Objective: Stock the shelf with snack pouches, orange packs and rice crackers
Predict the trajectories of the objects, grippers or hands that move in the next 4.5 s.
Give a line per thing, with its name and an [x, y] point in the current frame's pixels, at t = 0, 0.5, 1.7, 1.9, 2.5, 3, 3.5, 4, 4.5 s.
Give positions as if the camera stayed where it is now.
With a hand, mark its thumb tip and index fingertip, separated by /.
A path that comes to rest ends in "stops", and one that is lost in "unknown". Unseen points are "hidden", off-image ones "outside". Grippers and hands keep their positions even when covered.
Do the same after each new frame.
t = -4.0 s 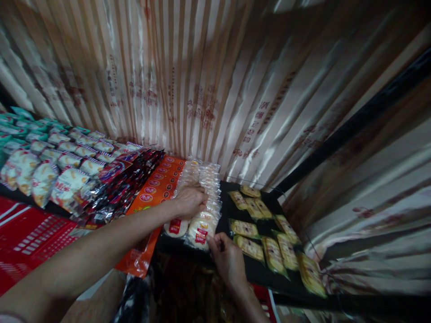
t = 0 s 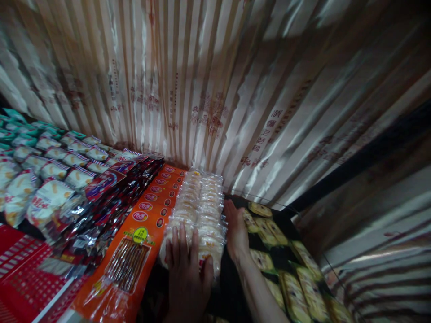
long orange snack stick pack: [136, 240] [136, 240] [136, 240] [136, 240] [136, 240] [136, 240] [136, 240] [136, 240] [147, 235]
left hand: [203, 255]/[198, 232] [203, 257]/[197, 232] [211, 256]/[195, 229] [210, 255]/[195, 228] [210, 256]/[195, 227] [208, 255]/[193, 228] [202, 256]/[190, 228] [172, 246]/[169, 220] [158, 220]/[159, 207]
right hand: [243, 208]/[229, 200] [243, 229]/[233, 216] [228, 185]/[216, 183] unknown

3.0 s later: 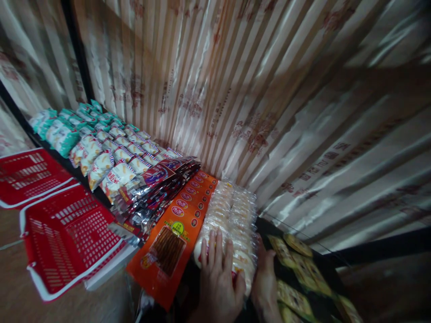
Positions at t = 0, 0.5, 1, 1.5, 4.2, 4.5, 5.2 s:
left hand: [243, 271]/[232, 240] [237, 270]/[229, 239] [213, 249]/[212, 225] [194, 221]/[194, 209] unknown
right hand: [271, 250]/[255, 234] [266, 246]/[252, 233] [269, 248]/[256, 235] [265, 245]/[251, 236] [259, 245]/[248, 239] stops

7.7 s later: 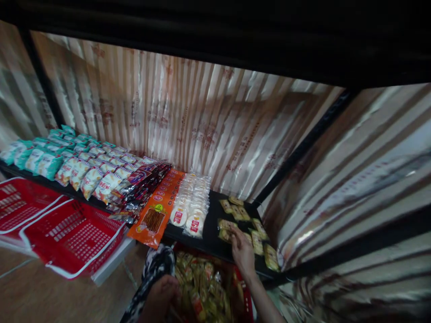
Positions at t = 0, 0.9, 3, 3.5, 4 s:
small yellow snack packet: [226, 237] [227, 241] [216, 185] stops
left hand: [179, 283]/[176, 287] [209, 289]/[205, 288] unknown
right hand: [230, 235]/[229, 228] [231, 246]/[227, 237] [217, 189]/[219, 188] [216, 188]/[215, 187] [233, 201]/[230, 198]

